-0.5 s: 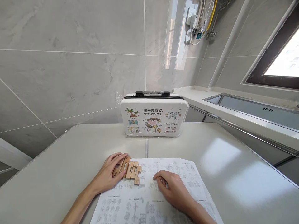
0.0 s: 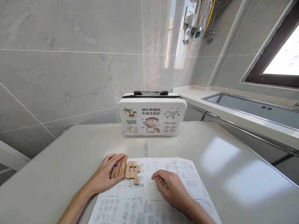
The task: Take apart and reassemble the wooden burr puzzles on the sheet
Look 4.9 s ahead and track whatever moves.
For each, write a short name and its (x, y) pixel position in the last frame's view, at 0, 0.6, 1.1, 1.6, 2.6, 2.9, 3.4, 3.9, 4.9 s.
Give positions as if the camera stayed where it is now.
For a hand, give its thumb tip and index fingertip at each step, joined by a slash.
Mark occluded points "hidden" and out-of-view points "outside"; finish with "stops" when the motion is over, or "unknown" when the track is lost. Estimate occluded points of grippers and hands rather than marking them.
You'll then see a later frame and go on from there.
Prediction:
dark wooden burr puzzle (flat slotted pieces): (120, 167) (120, 165) (166, 173) (165, 169) (162, 176) (164, 170) (174, 166) (171, 163) (164, 166)
left hand: (122, 175)/(125, 156) (125, 171)/(123, 152) (177, 193)/(172, 155) (172, 188)/(163, 154) (166, 192)/(163, 161) (164, 181)/(155, 154) (156, 169)/(154, 153) (156, 165)/(160, 166) (162, 171)/(162, 178)
right hand: (158, 179)/(153, 182) (157, 178)/(152, 182) (165, 162)/(156, 164) (165, 163)/(158, 162) (163, 164)/(155, 167) (166, 159)/(157, 164) (173, 155)/(168, 162) (172, 156)/(166, 161) (170, 162)/(162, 160)

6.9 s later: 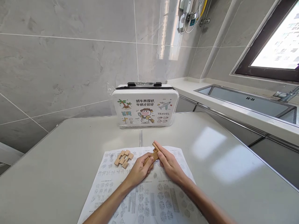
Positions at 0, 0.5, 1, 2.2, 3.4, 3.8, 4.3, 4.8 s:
dark wooden burr puzzle (flat slotted pieces): (156, 154) (156, 153) (157, 154) (154, 152) (157, 149) (157, 148) (157, 147) (156, 151)
left hand: (155, 157)/(156, 163) (153, 156)/(154, 163) (155, 158)/(155, 165) (153, 156)/(154, 162) (152, 155)/(153, 160) (151, 153)/(154, 157) (150, 152)/(149, 159) (151, 154)/(153, 160)
right hand: (159, 153)/(153, 142) (161, 149)/(153, 143) (163, 150)/(154, 143) (160, 151)/(152, 146) (163, 147)/(164, 156) (162, 147)/(161, 154) (163, 146)/(165, 160) (162, 152)/(162, 161)

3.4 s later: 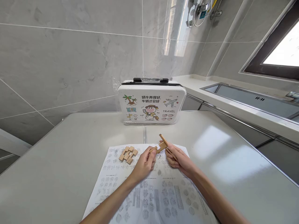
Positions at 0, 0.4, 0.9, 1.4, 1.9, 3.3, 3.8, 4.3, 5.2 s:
right hand: (168, 144)/(169, 153) (168, 144)/(165, 151) (168, 142)/(170, 157) (167, 149)/(167, 157) (167, 154)/(168, 160) (165, 152)/(166, 159) (164, 152)/(165, 159) (165, 150)/(166, 158) (180, 136)/(175, 139)

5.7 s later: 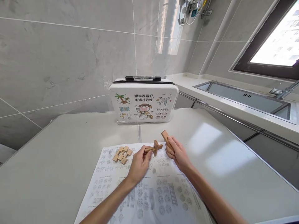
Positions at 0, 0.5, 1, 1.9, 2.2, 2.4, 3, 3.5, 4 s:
dark wooden burr puzzle (flat slotted pieces): (156, 147) (158, 147) (158, 148) (153, 145) (154, 146) (154, 145) (156, 148) (161, 140) (170, 139)
left hand: (152, 150)/(154, 152) (153, 152)/(155, 153) (153, 153)/(156, 155) (149, 149)/(151, 152) (148, 149)/(149, 151) (149, 150)/(149, 152) (150, 150)/(150, 155) (151, 151)/(150, 146) (152, 153)/(152, 148)
right hand: (169, 137)/(168, 144) (164, 143)/(159, 134) (163, 144)/(158, 137) (156, 147)/(153, 140) (157, 147)/(154, 140) (157, 149)/(156, 139) (157, 153)/(157, 140) (162, 142)/(164, 135) (170, 138)/(174, 135)

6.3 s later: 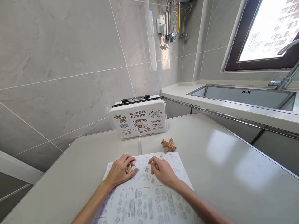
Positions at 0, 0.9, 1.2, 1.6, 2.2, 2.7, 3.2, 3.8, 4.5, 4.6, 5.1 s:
light wooden burr puzzle (notched blocks): (130, 166) (147, 169) (145, 170) (144, 165) (144, 167) (142, 166) (141, 164) (140, 161) (143, 166) (143, 166) (143, 169)
left hand: (138, 168)/(137, 162) (152, 182)/(149, 162) (147, 179)/(143, 159) (148, 176)/(144, 158) (152, 182)/(148, 162) (149, 176)/(145, 160) (146, 168)/(141, 156) (145, 167)/(140, 156) (150, 174)/(145, 159) (150, 175)/(146, 159) (152, 178)/(148, 161)
right hand: (153, 166)/(149, 167) (154, 164)/(152, 164) (151, 179)/(151, 171) (152, 164)/(152, 158) (150, 169)/(149, 166) (151, 166)/(151, 162) (149, 178)/(148, 161) (153, 160)/(152, 157) (150, 168)/(149, 166) stops

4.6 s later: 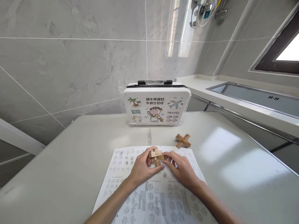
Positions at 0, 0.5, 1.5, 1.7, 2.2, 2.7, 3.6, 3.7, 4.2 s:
light wooden burr puzzle (notched blocks): (157, 157) (158, 160) (160, 155) (166, 147) (173, 144) stops
left hand: (164, 167)/(159, 150) (166, 171)/(161, 152) (164, 169)/(158, 146) (162, 165)/(157, 146) (161, 161)/(157, 147) (160, 160)/(157, 147) (161, 157)/(160, 161) (160, 157)/(159, 162) (155, 163)/(145, 165)
right hand: (164, 160)/(161, 157) (165, 161)/(161, 158) (166, 153)/(170, 164) (170, 147)/(173, 158) (174, 145)/(175, 149) (173, 144)/(174, 149) (165, 153)/(162, 156) (165, 153)/(162, 156) (166, 153)/(171, 159)

